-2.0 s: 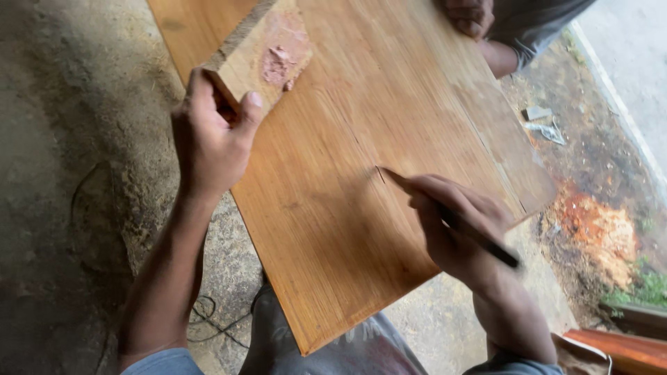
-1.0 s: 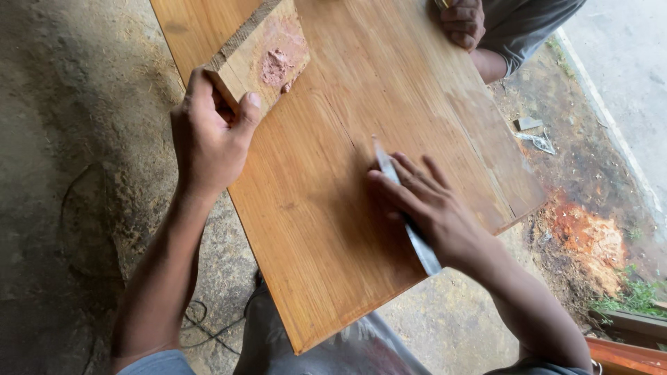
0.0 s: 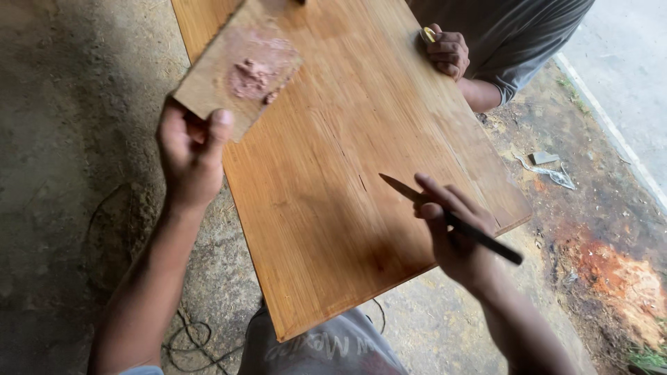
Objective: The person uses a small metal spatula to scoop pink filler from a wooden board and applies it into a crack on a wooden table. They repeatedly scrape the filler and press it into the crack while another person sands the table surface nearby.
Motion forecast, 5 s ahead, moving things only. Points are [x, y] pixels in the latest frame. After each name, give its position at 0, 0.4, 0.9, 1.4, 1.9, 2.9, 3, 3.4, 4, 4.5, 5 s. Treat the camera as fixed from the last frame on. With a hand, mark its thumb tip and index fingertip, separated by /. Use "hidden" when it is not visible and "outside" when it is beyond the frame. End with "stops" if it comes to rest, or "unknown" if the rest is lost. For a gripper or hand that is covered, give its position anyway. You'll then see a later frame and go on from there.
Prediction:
small wooden board with pink filler: [240, 68] [273, 89] [277, 93] [279, 94] [283, 96] [266, 126] [280, 167] [132, 233] [195, 160] [258, 123] [272, 123]
small metal spatula: [448, 218] [408, 223] [409, 223] [412, 226] [480, 242] [613, 233] [598, 225] [567, 196] [536, 192] [339, 200] [419, 198]
left hand: [223, 113]/[216, 99] [255, 121]/[249, 108] [263, 123]/[253, 112] [265, 123]/[254, 112] [271, 124]/[259, 113] [261, 177]/[257, 161] [272, 210]/[266, 196] [155, 301]/[132, 275] [184, 202]/[174, 182] [238, 143]/[235, 131] [253, 144]/[245, 135]
right hand: [425, 202]/[419, 178] [391, 205]/[386, 188] [389, 204]/[384, 187] [391, 208]/[383, 188] [461, 223]/[470, 199] [610, 248]/[630, 218] [587, 222]/[619, 202] [565, 209]/[585, 176] [529, 205]/[525, 193] [353, 218]/[332, 178] [415, 210]/[408, 188]

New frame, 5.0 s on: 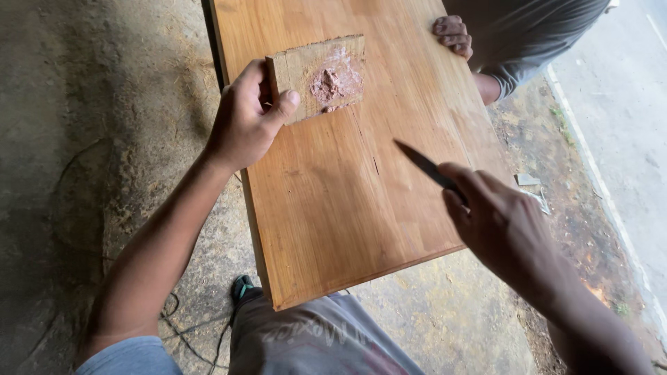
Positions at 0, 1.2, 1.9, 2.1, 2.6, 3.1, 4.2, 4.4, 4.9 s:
small wooden board with pink filler: [317, 79] [323, 85] [320, 85] [316, 85] [323, 75] [301, 64] outside outside [303, 52]
small metal spatula: [448, 183] [402, 189] [395, 191] [390, 191] [499, 239] [438, 185] [353, 102] [289, 212] [412, 124]
left hand: [296, 95]/[284, 88] [303, 100]/[293, 85] [298, 100]/[288, 86] [298, 94]/[290, 83] [302, 87]/[292, 79] [273, 82]/[271, 69] outside [1, 67]/outside [270, 80]/[269, 68]
right hand: [442, 195]/[439, 172] [428, 215]/[408, 178] [407, 215]/[407, 188] [405, 212]/[406, 189] [490, 266]/[503, 231] [439, 198]/[443, 187] [344, 120]/[337, 95] [330, 206]/[290, 179] [423, 147]/[415, 122]

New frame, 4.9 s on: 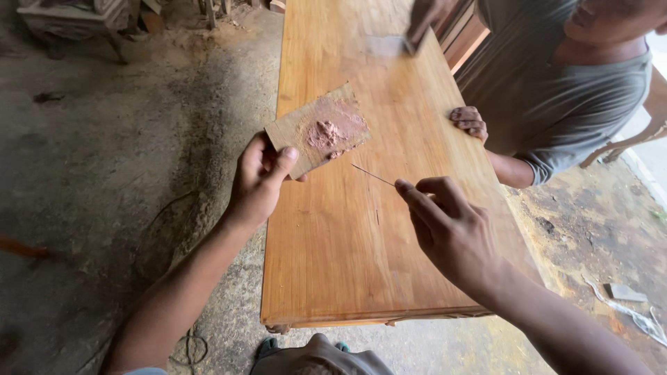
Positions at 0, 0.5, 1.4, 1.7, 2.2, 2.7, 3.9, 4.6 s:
small wooden board with pink filler: [318, 132] [333, 136] [315, 119] [311, 122] [314, 127] stops
small metal spatula: [400, 187] [395, 189] [399, 172] [394, 168] [406, 165] [406, 162] [425, 168] [401, 188]
left hand: [291, 150]/[293, 143] [307, 158]/[307, 150] [295, 133]/[294, 134] [294, 136]/[293, 134] stops
right hand: [412, 208]/[400, 186] [406, 215]/[395, 182] [402, 176]/[386, 164] [395, 172]/[379, 162] [395, 167]/[388, 162] [394, 166]/[385, 161] [402, 174]/[393, 172] [398, 187]/[385, 185]

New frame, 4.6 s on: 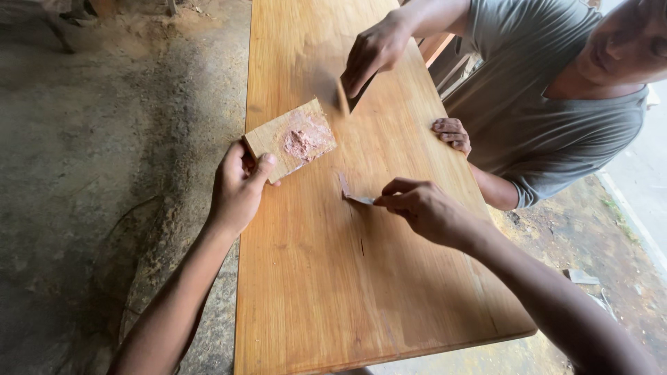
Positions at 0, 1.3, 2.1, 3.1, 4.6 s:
small metal spatula: [391, 207] [402, 182] [384, 183] [388, 162] [392, 212]
right hand: [387, 207]/[373, 204] [387, 181]/[377, 176] [379, 185]/[366, 181] [382, 158]/[368, 156] [387, 205]/[373, 203]

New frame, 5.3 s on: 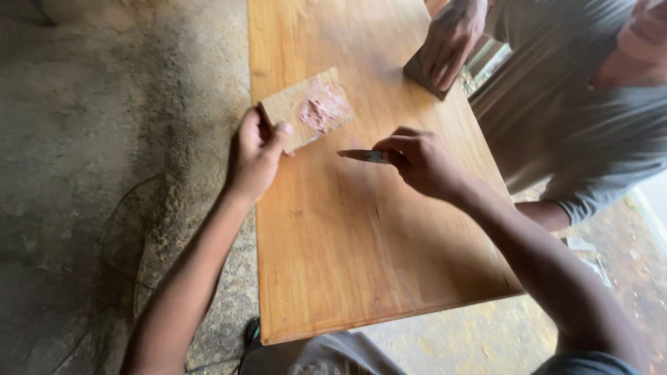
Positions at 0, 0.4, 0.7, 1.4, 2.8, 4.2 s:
small wooden board with pink filler: [306, 109] [312, 121] [317, 124] [307, 113] stops
small metal spatula: [388, 157] [373, 141] [367, 145] [428, 242] [434, 224] [424, 242]
left hand: [288, 123]/[286, 120] [296, 133]/[292, 129] [299, 136]/[294, 126] [287, 127]/[287, 124] stops
right hand: [386, 149]/[376, 143] [382, 151]/[366, 131] [374, 155]/[359, 136] [427, 244]/[418, 226] [433, 231]/[413, 220] [423, 247]/[405, 239]

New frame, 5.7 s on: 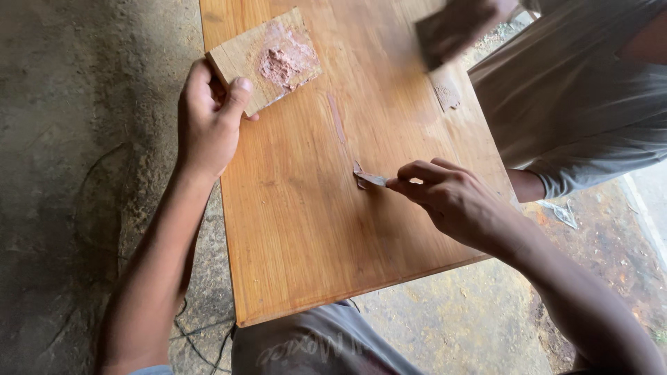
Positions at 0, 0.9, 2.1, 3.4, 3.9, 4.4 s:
small wooden board with pink filler: [264, 61] [273, 68] [280, 70] [271, 67] stops
small metal spatula: [406, 186] [428, 184] [438, 167] [410, 172] [424, 172] [396, 157]
left hand: [246, 78]/[239, 74] [251, 83]/[245, 77] [258, 83]/[252, 73] [251, 85]/[244, 73] stops
right hand: [413, 191]/[388, 185] [417, 195]/[398, 183] [418, 174]/[397, 156] [412, 170]/[388, 167] [421, 175]/[406, 163] [396, 160]/[376, 146]

